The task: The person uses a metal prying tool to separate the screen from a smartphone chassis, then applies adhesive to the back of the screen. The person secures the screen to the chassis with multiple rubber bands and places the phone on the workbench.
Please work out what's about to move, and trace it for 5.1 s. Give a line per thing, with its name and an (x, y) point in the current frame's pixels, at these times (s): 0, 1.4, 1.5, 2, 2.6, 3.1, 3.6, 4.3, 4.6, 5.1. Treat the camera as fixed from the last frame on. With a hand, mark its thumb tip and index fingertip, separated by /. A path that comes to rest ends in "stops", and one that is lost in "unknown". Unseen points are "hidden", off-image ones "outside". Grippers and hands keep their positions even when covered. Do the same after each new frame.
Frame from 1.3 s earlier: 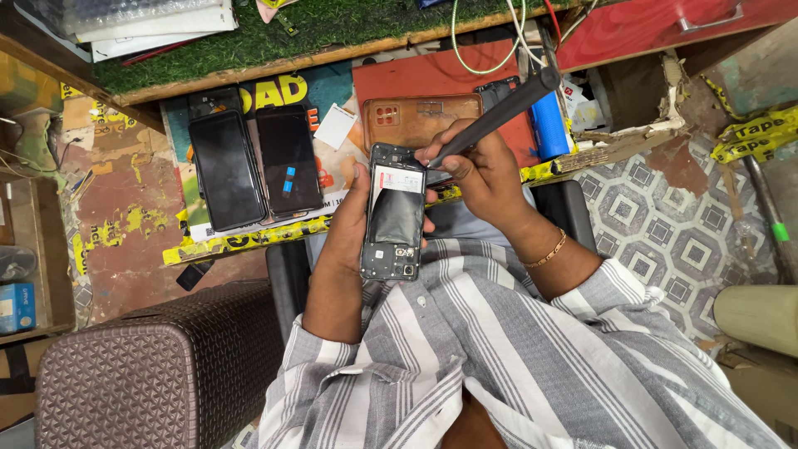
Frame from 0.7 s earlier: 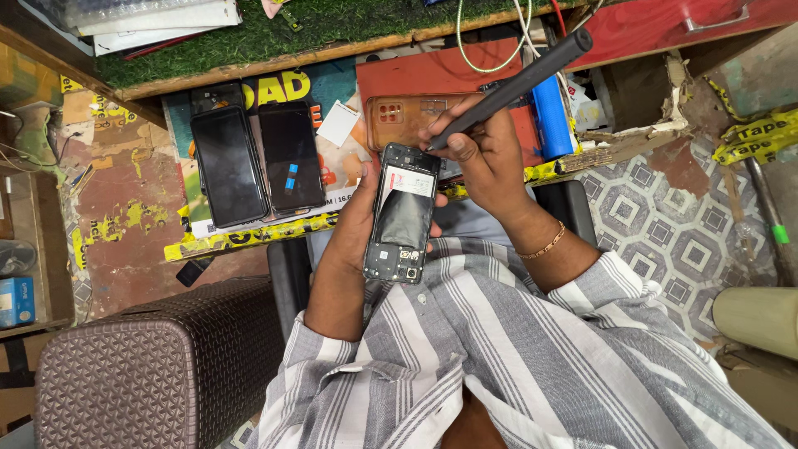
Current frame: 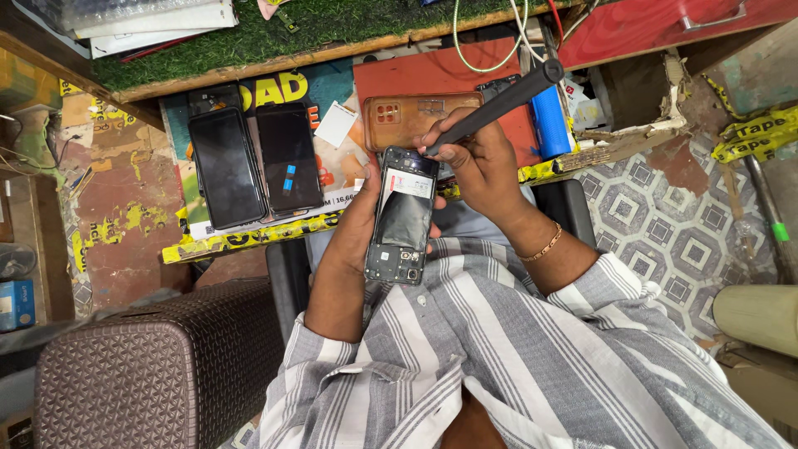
opened smartphone chassis with battery: (403, 217) (411, 206) (413, 206) (413, 206) (410, 205) (399, 198) stops
gray pen-shaped electric screwdriver: (494, 109) (541, 33) (540, 38) (530, 46) (563, 53) (518, 40) (503, 49) (502, 47) (529, 7) (512, 13)
left hand: (363, 165)/(420, 170) (363, 138)/(440, 150) (362, 137)/(442, 151) (364, 138)/(440, 150) (355, 131)/(440, 142) (347, 127)/(431, 141) stops
right hand: (442, 150)/(444, 128) (460, 105)/(463, 76) (458, 107)/(462, 77) (455, 110)/(458, 86) (470, 109)/(467, 78) (439, 106)/(440, 77) (430, 109)/(431, 83) (430, 106)/(428, 84) (444, 75)/(449, 49) (427, 82)/(434, 54)

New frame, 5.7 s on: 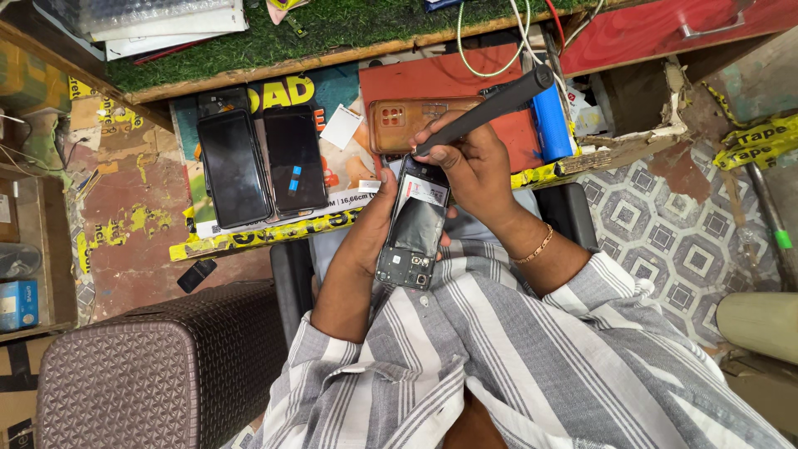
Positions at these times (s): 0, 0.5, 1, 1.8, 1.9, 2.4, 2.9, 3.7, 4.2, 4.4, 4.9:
opened smartphone chassis with battery: (414, 222) (415, 202) (443, 164) (400, 145) (402, 146) (423, 167) (446, 163) (492, 127) (488, 125) (482, 126) (471, 139)
gray pen-shaped electric screwdriver: (485, 111) (532, 53) (532, 83) (549, 91) stops
translucent brown phone case: (425, 125) (425, 125) (425, 125) (452, 96) (452, 98) (486, 102) stops
small black camera cover: hidden hidden hidden hidden hidden hidden hidden outside (521, 175) (521, 177) (507, 183)
left hand: (380, 172)/(439, 183) (379, 150)/(438, 162) (411, 125)/(460, 131) (352, 102)/(411, 96) (356, 105)/(414, 99) (375, 124)/(436, 119) (401, 114)/(470, 122) (444, 69)/(510, 65) (444, 98)/(498, 63) (440, 104)/(490, 66) (433, 113)/(482, 81)
right hand: (434, 149)/(435, 129) (513, 99)/(529, 63) (533, 116)/(538, 90) (497, 114)/(515, 40) (498, 118)/(516, 43) unknown

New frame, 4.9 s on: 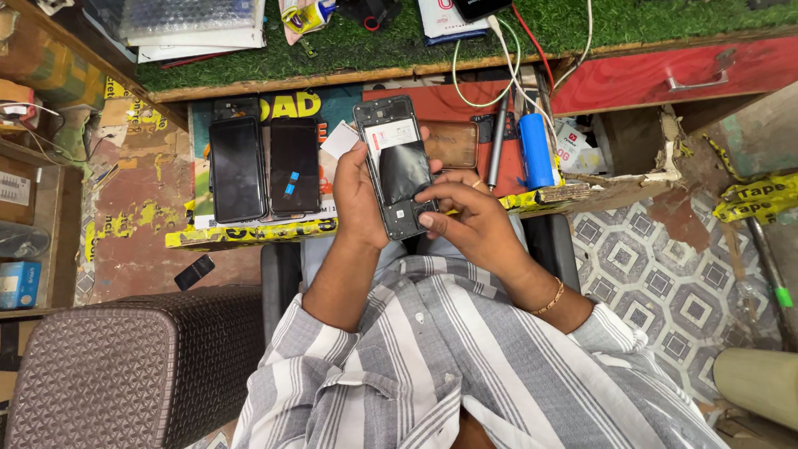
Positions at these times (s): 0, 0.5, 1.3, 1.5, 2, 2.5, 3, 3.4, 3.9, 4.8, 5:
opened smartphone chassis with battery: (395, 168) (395, 177) (428, 171) (429, 169) (417, 147) (424, 98) (417, 111) (407, 114) (378, 122) (312, 141) (312, 141)
gray phone back cover: outside outside outside outside outside outside outside outside (375, 141) (241, 153) (253, 154)
yellow glue tube with blue nozzle: (307, 16) (307, 16) (307, 16) (307, 16) (307, 16) (307, 16) (307, 16) (307, 16) (307, 16) outside outside
left hand: (361, 143)/(405, 121) (358, 154)/(398, 129) (429, 192)/(425, 148) (427, 198)/(419, 149) (406, 191)/(404, 148) (400, 170)/(383, 111) (400, 174)/(367, 103) (392, 181)/(359, 108) (312, 144)/(377, 129) (200, 157)/(264, 117) (208, 156)/(271, 119)
right hand: (425, 220)/(421, 198) (423, 214)/(413, 207) (438, 205)/(427, 201) (438, 214)/(424, 203) (560, 18)/(561, 11) outside outside outside (347, 81)/(348, 80) unknown

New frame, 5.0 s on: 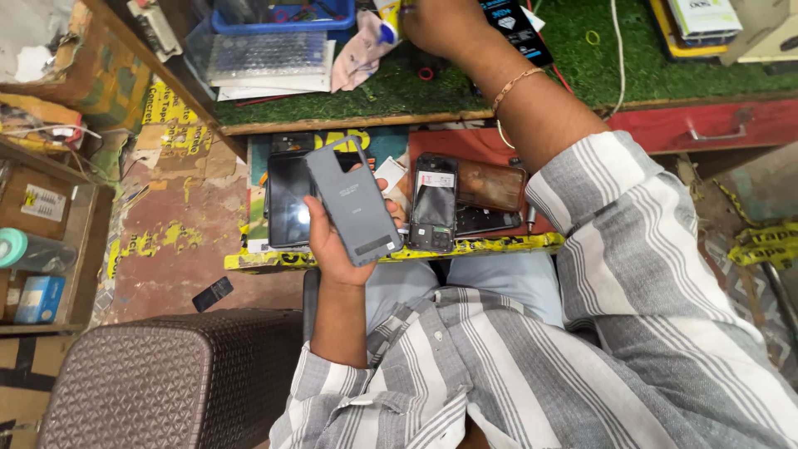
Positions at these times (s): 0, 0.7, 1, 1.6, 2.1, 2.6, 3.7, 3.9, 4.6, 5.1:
gray phone back cover: (354, 201) (389, 213) (411, 227) (424, 228) (444, 239) (451, 246) (435, 240) (431, 237) (426, 219) (421, 211)
yellow glue tube with blue nozzle: (391, 20) (433, 179) (448, 194) (486, 185) (484, 191) (459, 193) (439, 230) (435, 240) (437, 278) (457, 272)
left hand: (302, 198)/(358, 166) (339, 208)/(402, 179) (366, 218)/(432, 205) (390, 212)/(427, 185) (415, 222)/(457, 207) (423, 225)/(457, 208) (405, 218)/(440, 209) (400, 217)/(443, 204) (392, 203)/(431, 181) (387, 196)/(427, 172)
right hand: (413, 17)/(417, 22) (461, 182)/(455, 178) (461, 219)/(459, 217) (502, 208)/(494, 202) (481, 211)/(487, 178) (469, 206)/(468, 182) (458, 235)/(442, 223) (456, 243)/(437, 235) (458, 279)/(444, 276) (486, 277)/(469, 269)

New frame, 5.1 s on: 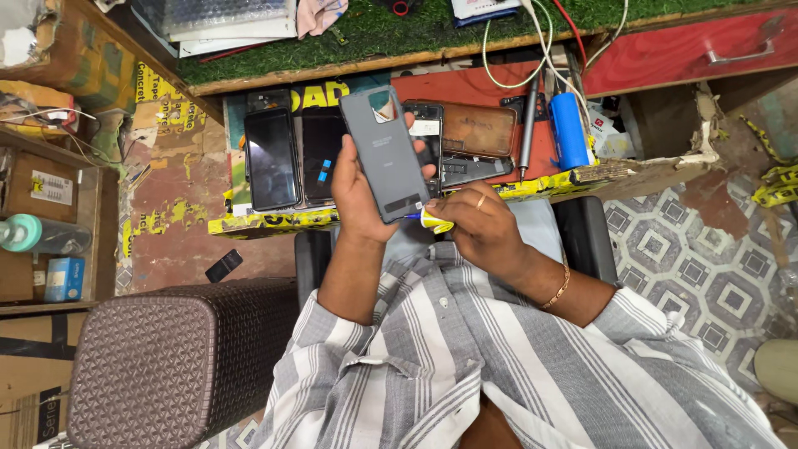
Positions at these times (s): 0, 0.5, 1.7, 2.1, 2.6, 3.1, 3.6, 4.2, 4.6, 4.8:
gray phone back cover: (385, 153) (376, 153) (415, 187) (415, 183) (414, 188) (425, 184) (429, 185) (425, 183) (421, 181) (418, 180)
yellow glue tube with blue nozzle: (435, 220) (457, 205) (467, 129) (501, 98) (460, 32) (472, 99) (466, 108) (478, 111) (488, 106) (488, 108)
left hand: (344, 137)/(386, 108) (334, 138)/(377, 110) (382, 167)/(422, 147) (375, 163)/(418, 136) (371, 165)/(414, 134) (384, 161)/(434, 142) (391, 163)/(442, 150) (387, 163)/(437, 148) (381, 161)/(425, 135) (379, 162)/(422, 132)
right hand: (456, 218)/(433, 208) (468, 207)/(451, 196) (482, 134)/(464, 119) (489, 116)/(491, 93) (455, 42)/(459, 18) (453, 121)/(461, 89) (443, 134)/(452, 101) (455, 131)/(464, 100) (465, 127)/(474, 99) (466, 130)/(475, 102)

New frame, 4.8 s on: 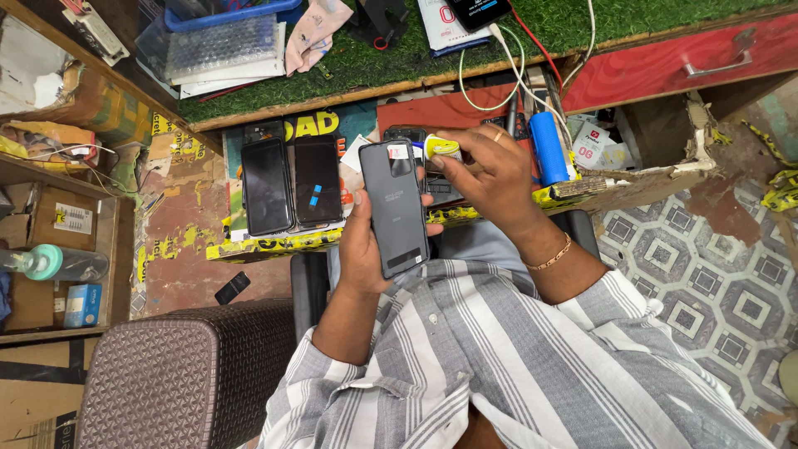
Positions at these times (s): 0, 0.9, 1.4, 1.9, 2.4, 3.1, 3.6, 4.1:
opened smartphone chassis with battery: (404, 137) (404, 137) (404, 137) (404, 137) (415, 156) (427, 196) (404, 199) (406, 203)
gray phone back cover: (394, 208) (380, 202) (405, 201) (503, 168) (511, 157) (508, 169) (501, 176) (494, 161)
yellow glue tube with blue nozzle: (440, 147) outside (544, 7) stops
left hand: (355, 193)/(397, 163) (330, 188)/(376, 155) (368, 208)/(396, 151) (405, 191)/(370, 161) (401, 191)/(396, 170) (378, 160)/(388, 160) (327, 187)/(375, 139) (323, 191)/(371, 137)
right hand: (437, 160)/(443, 135) (555, 8)/outside (464, 185)/(412, 213) (551, 171)/(481, 171) (556, 165)/(490, 159) (556, 184)/(492, 167) (538, 190)/(477, 173) (501, 215)/(495, 156)

